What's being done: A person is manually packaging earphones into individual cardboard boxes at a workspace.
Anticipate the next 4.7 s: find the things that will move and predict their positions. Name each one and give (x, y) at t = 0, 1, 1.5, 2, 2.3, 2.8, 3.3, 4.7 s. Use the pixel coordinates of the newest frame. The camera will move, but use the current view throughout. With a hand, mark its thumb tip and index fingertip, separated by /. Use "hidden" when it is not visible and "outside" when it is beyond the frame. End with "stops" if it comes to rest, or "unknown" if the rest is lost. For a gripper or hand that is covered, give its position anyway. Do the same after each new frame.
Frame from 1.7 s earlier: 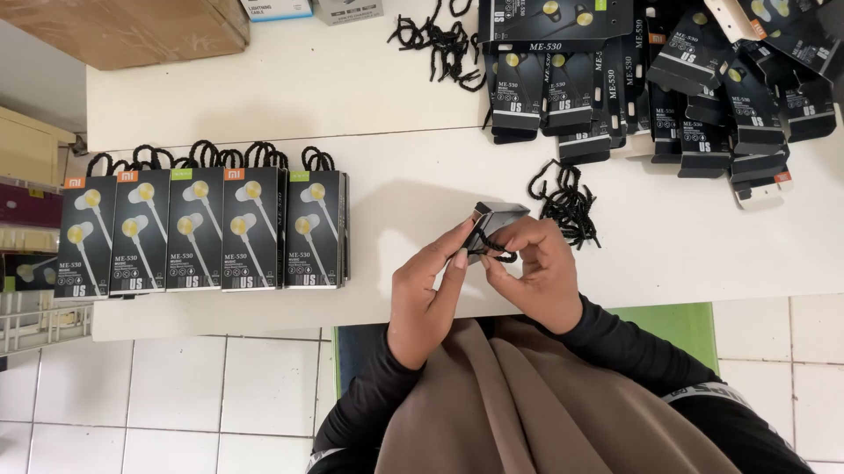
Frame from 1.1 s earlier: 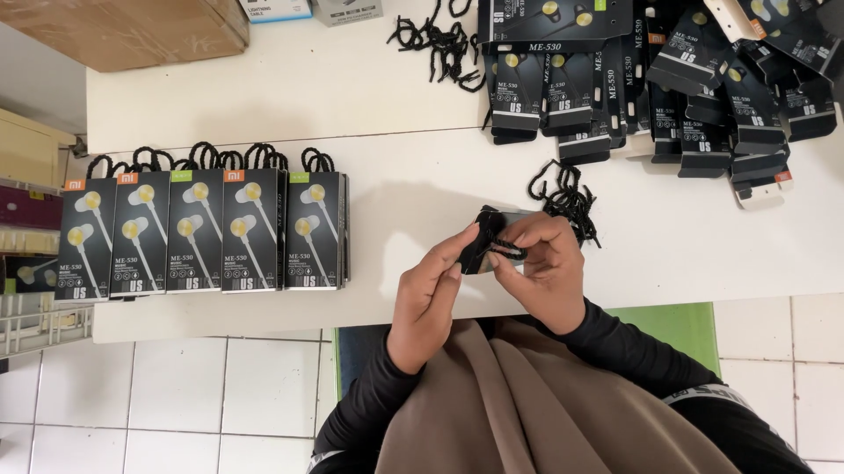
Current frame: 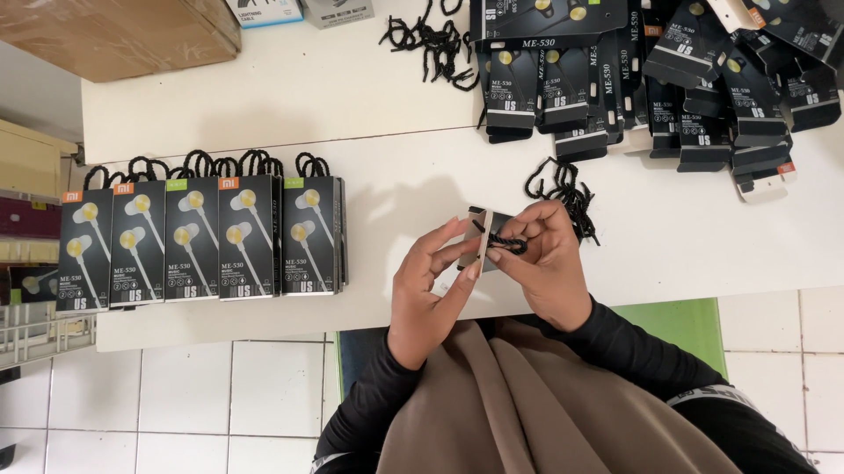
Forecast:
black earphone box with orange logo: (488, 238) (494, 251) (486, 247) (476, 259) (473, 250) (480, 247) (479, 252) (471, 277)
black cord handle: (509, 244) (502, 249) (504, 240) (517, 240) (489, 233) (488, 209) (484, 214) (469, 218)
left hand: (475, 268)/(455, 221) (460, 255)/(475, 226) (496, 299)/(455, 212) (509, 294)/(470, 230) (506, 278)/(450, 238) (483, 255)/(454, 242) (482, 260)/(447, 256) (457, 256)/(448, 239)
right hand: (496, 250)/(527, 221) (470, 284)/(505, 244) (506, 255)/(519, 244) (524, 248)/(536, 220) (493, 284)/(506, 230) (510, 235)/(519, 228) (503, 252)/(510, 238) (482, 265)/(496, 235)

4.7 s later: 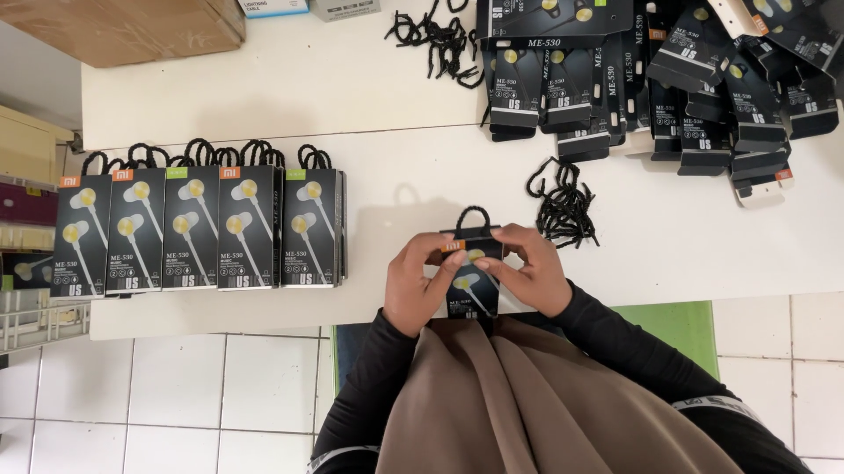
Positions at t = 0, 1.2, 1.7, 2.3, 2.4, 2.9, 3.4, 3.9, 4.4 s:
black earphone box with orange logo: (472, 274) (455, 268) (453, 259) (444, 252) (442, 253) (451, 250) (448, 249) (449, 248) (457, 240)
black cord handle: (472, 215) (445, 197) (441, 189) (435, 176) (434, 178) (450, 173) (442, 177) (442, 177) (461, 167)
left hand: (460, 253)/(451, 235) (439, 196)/(444, 175) (498, 322)/(460, 244) (476, 331)/(434, 235) (473, 327)/(443, 240) (466, 319)/(443, 246) (475, 311)/(448, 236) (474, 307)/(455, 238) (474, 318)/(443, 236)
right hand: (483, 262)/(497, 233) (454, 241)/(466, 208) (455, 230)/(463, 200) (431, 243)/(437, 180) (427, 228)/(440, 185) (451, 189)/(456, 180) (445, 250)/(455, 188) (443, 198)/(462, 182) (453, 247)/(464, 174)

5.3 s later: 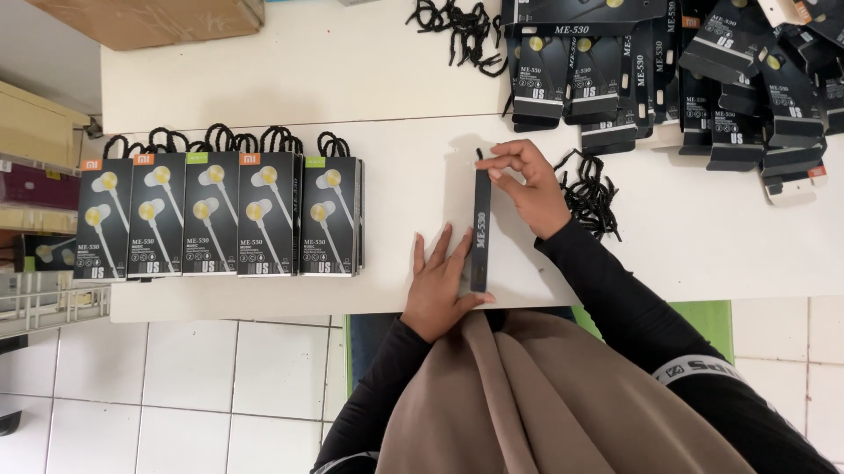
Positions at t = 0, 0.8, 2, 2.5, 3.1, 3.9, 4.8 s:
black earphone box with orange logo: (481, 230) (444, 226) (311, 218) stops
black cord handle: (480, 155) (456, 155) (310, 142) (322, 144) stops
black earphone box with blue label: (728, 39) (728, 39) (728, 39) (728, 39) (728, 39) (724, 46) (556, 186)
left hand: (499, 301)/(469, 228) (472, 301)/(394, 247) (350, 264)/(316, 248) (361, 273)/(310, 256) (535, 271)/(527, 225) (728, 101)/(722, 47) (542, 249)/(533, 214)
right hand: (492, 173)/(493, 154) (457, 193)/(465, 170) (311, 180)/(297, 176) (347, 214)/(330, 183) (520, 238)/(513, 243) (748, 88)/(781, 55) (593, 195)/(609, 168)

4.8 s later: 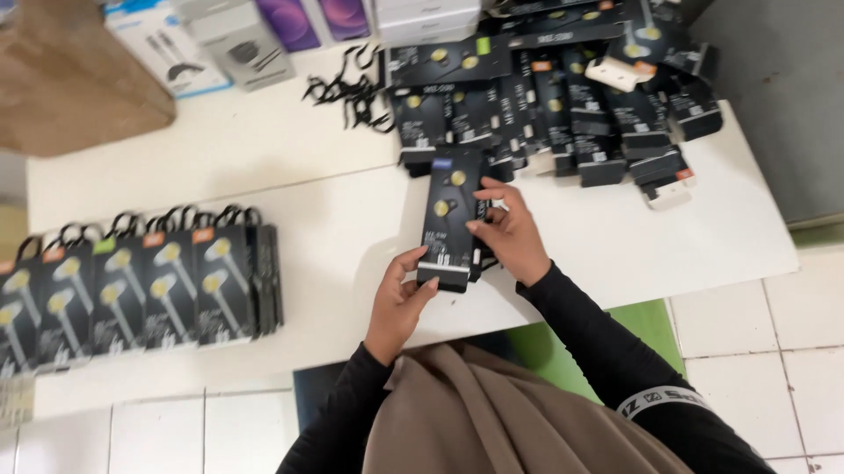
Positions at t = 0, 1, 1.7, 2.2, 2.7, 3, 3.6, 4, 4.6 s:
black earphone box with blue label: (452, 219) (384, 253) (378, 259) (387, 272) stops
left hand: (428, 281)/(419, 250) (397, 305)/(372, 264) (396, 310)/(363, 269) (386, 292)/(338, 222) (382, 289)/(338, 227) (382, 287)/(338, 228) (381, 292)/(336, 229) (381, 292)/(337, 229) (369, 278)/(329, 225)
right hand: (470, 224)/(479, 198) (385, 272)/(377, 248) (352, 224)/(352, 188) (360, 233)/(359, 215) (357, 244)/(352, 221) (364, 244)/(367, 219) (374, 243)/(384, 203) (372, 239)/(380, 225) (369, 220)/(375, 216)

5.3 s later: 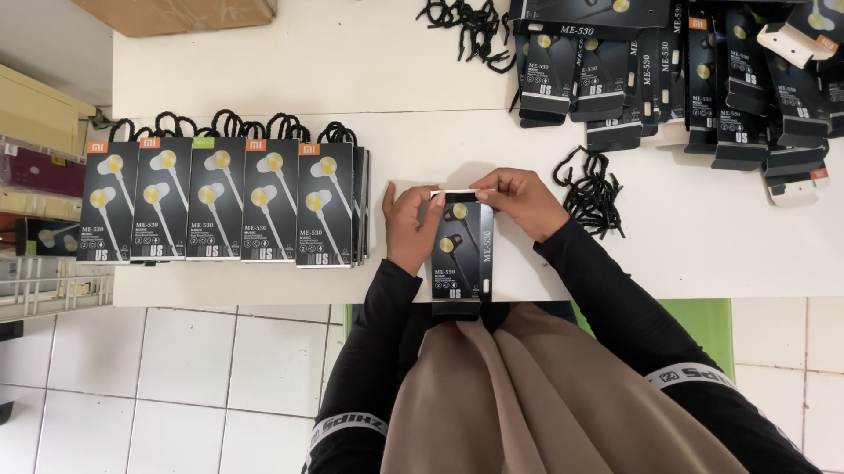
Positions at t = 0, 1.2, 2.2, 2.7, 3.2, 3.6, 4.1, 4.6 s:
black earphone box with blue label: (462, 252) (468, 236) (470, 253) (475, 252) (474, 259) (471, 229) (470, 210) (468, 210)
left hand: (442, 196)/(441, 204) (438, 202)/(439, 184) (448, 208)/(434, 172) (456, 207)/(449, 200) (451, 206)/(443, 207) (418, 190)/(415, 177) (448, 207)/(433, 174) (449, 202)/(453, 212)
right hand: (475, 193)/(471, 187) (512, 195)/(512, 167) (472, 199)/(478, 200) (479, 194)/(485, 197) (476, 202)/(482, 203) (482, 202)/(477, 199) (495, 188)/(484, 183) (484, 187)/(494, 185)

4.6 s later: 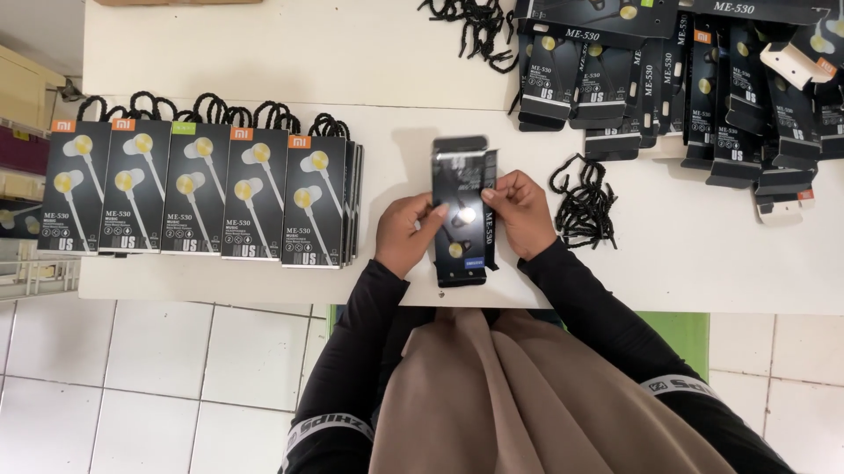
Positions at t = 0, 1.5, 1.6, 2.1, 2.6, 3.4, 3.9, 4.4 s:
black earphone box with blue label: (463, 213) (449, 221) (449, 222) (452, 213) (444, 191) (520, 243) (470, 206) (501, 241)
left hand: (445, 206)/(448, 215) (434, 199)/(402, 162) (430, 195)/(424, 174) (428, 200)/(440, 179) (408, 193)/(388, 158) (525, 263)/(528, 228) (471, 218)/(360, 172) (496, 252)/(453, 213)
right hand: (480, 190)/(490, 189) (474, 216)/(462, 190) (467, 226)/(458, 184) (462, 213)/(500, 152) (458, 246)/(472, 177) (515, 259)/(527, 222) (517, 262)/(515, 212) (544, 246)/(609, 214)

